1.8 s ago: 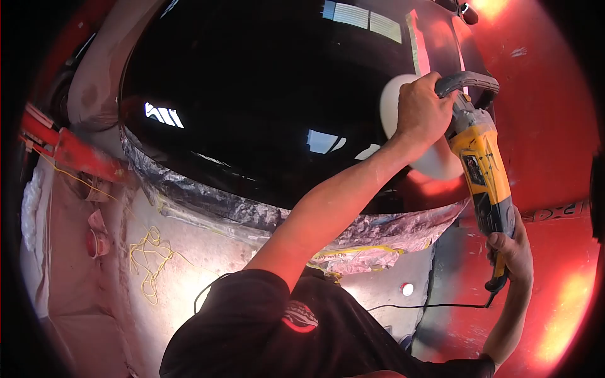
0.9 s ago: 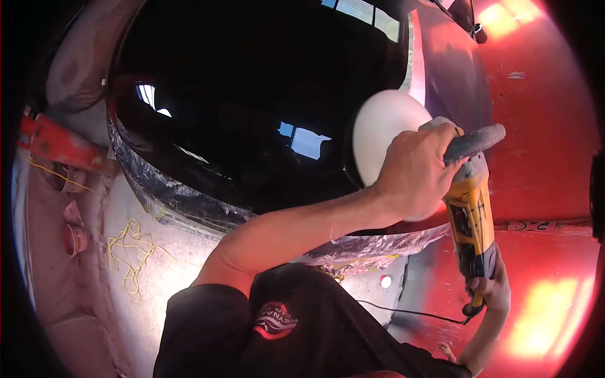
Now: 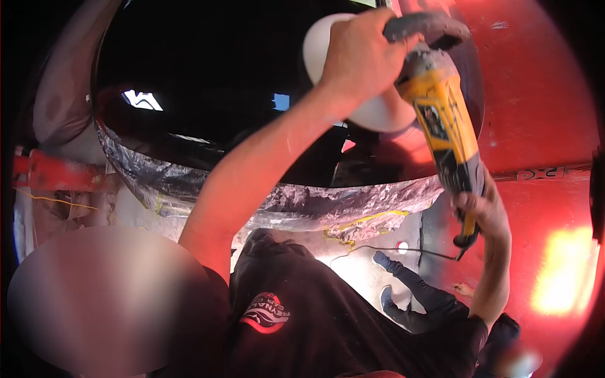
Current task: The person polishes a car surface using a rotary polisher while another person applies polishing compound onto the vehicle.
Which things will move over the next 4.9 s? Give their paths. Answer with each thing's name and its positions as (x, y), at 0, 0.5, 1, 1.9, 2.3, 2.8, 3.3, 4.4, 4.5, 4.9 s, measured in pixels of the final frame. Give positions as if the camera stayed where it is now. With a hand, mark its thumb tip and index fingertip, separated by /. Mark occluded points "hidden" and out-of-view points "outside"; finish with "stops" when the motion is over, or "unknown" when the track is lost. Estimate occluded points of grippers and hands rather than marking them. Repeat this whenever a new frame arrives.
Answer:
yellow rotary polisher with white pad: (429, 87) (442, 203) (422, 26) (429, 223) (460, 199) (425, 196) (475, 204) (477, 210) (483, 204) (470, 214)
left hand: (417, 40)/(403, 29) (434, 190)/(432, 175) outside (414, 208)/(412, 204) (471, 174)/(470, 168) (421, 164)/(411, 163) (494, 181)/(491, 176) (493, 189)/(491, 185) (501, 183)/(498, 178) (487, 195)/(486, 190)
right hand: (460, 199)/(459, 162) (441, 296)/(452, 247) (469, 111)/(461, 103) (405, 298)/(422, 260) (424, 271)/(433, 246) (398, 281)/(415, 238) (441, 259)/(440, 246) (445, 265)/(445, 248) (453, 255)/(453, 244) (437, 269)/(437, 251)

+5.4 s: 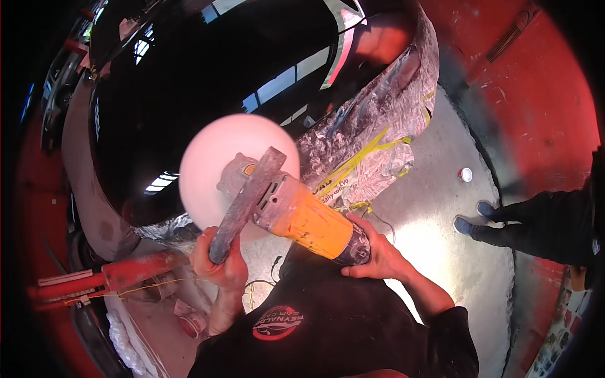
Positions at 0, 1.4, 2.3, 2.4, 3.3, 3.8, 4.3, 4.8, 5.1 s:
yellow rotary polisher with white pad: (288, 208) (195, 241) (342, 84) (337, 109) (153, 49) (155, 42) (267, 13) (412, 60) (354, 104)
left hand: (235, 226)/(224, 234) (154, 251)/(149, 255) (309, 26)/(300, 25) (291, 55)/(282, 56) (128, 49)/(132, 47) (123, 36)/(125, 35) outside (376, 18)/(366, 21) (287, 92)/(282, 95)
right hand: (345, 272)/(353, 214) (244, 295)/(255, 245) (369, 199)/(379, 168) (378, 219)/(390, 181) (183, 83)/(213, 54) (166, 89)/(199, 70) (290, 99)/(318, 72) (437, 171)/(435, 139) (412, 204)/(413, 145)

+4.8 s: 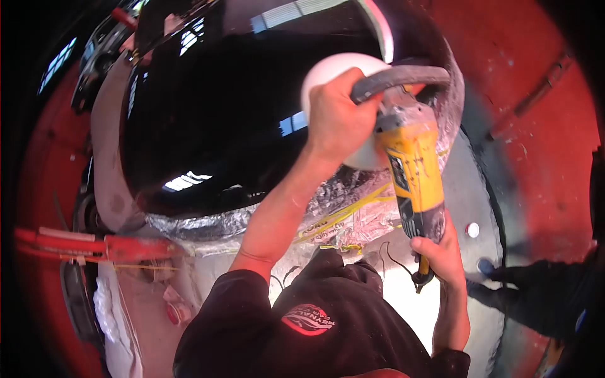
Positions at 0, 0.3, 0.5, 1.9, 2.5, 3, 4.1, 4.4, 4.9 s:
yellow rotary polisher with white pad: (406, 134) (342, 172) (312, 169) (462, 144) (470, 92) (467, 192) (472, 222) (465, 222) (463, 220)
left hand: (375, 91)/(364, 93) (281, 157)/(277, 158) (251, 164)/(241, 174) (441, 117)/(436, 118) (460, 56)/(451, 56) (485, 206)/(491, 200) (480, 220)/(479, 216) (472, 222)/(472, 217) (466, 223)/(465, 220)
right hand: (410, 242)/(422, 209) (378, 268)/(399, 211) (361, 264)/(380, 204) (478, 223)/(472, 184) (483, 174)/(480, 152) (473, 254)/(459, 227) (467, 237)/(474, 231) (464, 239)/(469, 235) (465, 236)/(465, 237)

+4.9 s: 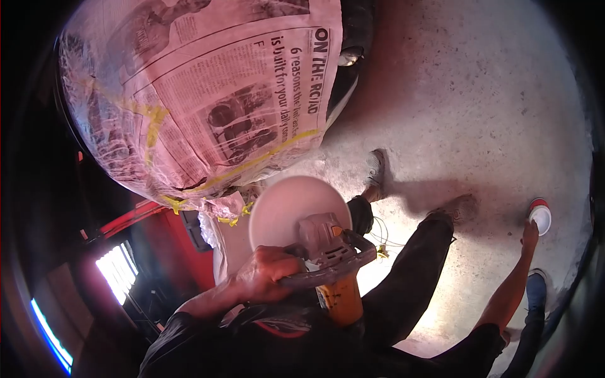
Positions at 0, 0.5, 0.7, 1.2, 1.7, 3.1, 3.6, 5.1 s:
yellow rotary polisher with white pad: (331, 265) (244, 299) (202, 298) (202, 271) (185, 269) (180, 260) (173, 263) (127, 249)
left hand: (298, 282)/(297, 275) (237, 312)/(236, 304) (203, 311)/(203, 302) (199, 280)/(207, 277) (185, 281)/(191, 290) (180, 273)/(184, 283) (172, 274)/(178, 284) (128, 268)/(135, 276)
right hand: (527, 219)/(532, 218) (516, 221)/(496, 211) (63, 174)/(125, 160) unknown

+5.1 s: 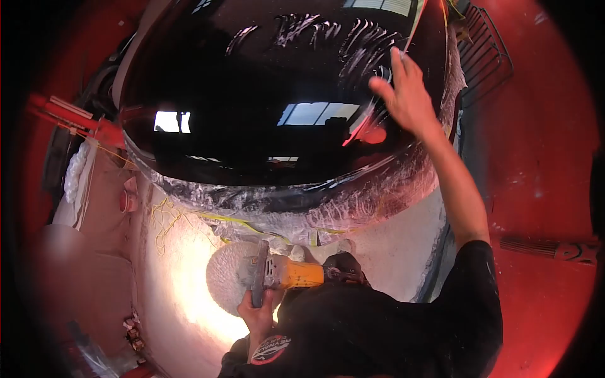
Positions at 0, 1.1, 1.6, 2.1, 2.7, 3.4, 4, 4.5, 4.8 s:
yellow rotary polisher with white pad: (279, 272) (232, 270) (273, 260) (311, 286) (380, 281) (415, 278) (413, 285) (409, 294) (399, 284)
left hand: (270, 289)/(265, 297) (247, 300)/(236, 305) (269, 318)/(258, 313) (274, 325)/(267, 320) (342, 329)/(328, 323) (414, 308)/(403, 301) (414, 314)/(401, 307) (407, 317)/(395, 308) (384, 310)/(370, 298)
right hand: (370, 83)/(397, 52) (224, 120)/(242, 87) (266, 163)/(269, 160) (355, 219)/(376, 211) (388, 304)/(370, 285) (412, 324)/(401, 302) (406, 335)/(409, 301) (391, 347)/(419, 304) (382, 339)/(421, 300)

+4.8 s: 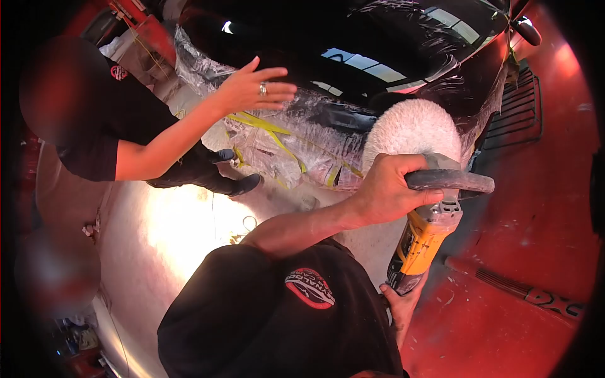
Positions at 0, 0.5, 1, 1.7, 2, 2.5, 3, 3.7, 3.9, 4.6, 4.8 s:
yellow rotary polisher with white pad: (432, 210) (422, 166) (344, 56) (427, 38) (474, 53) (404, 15) (450, 20) (401, 5) outside (483, 41) (473, 35)
left hand: (442, 198)/(427, 188) (413, 125)/(401, 116) (295, 3)/(292, 2) outside (464, 1)/outside outside outside outside outside outside outside
right hand: (382, 287)/(427, 259) (368, 264)/(417, 238) (329, 184)/(379, 135) (399, 135)/(439, 108) (443, 135)/(471, 118) (379, 101)/(417, 77) (421, 89)/(449, 73) (382, 86)/(414, 66) (351, 79)/(386, 54) (454, 98)/(479, 90) (446, 98)/(476, 86)

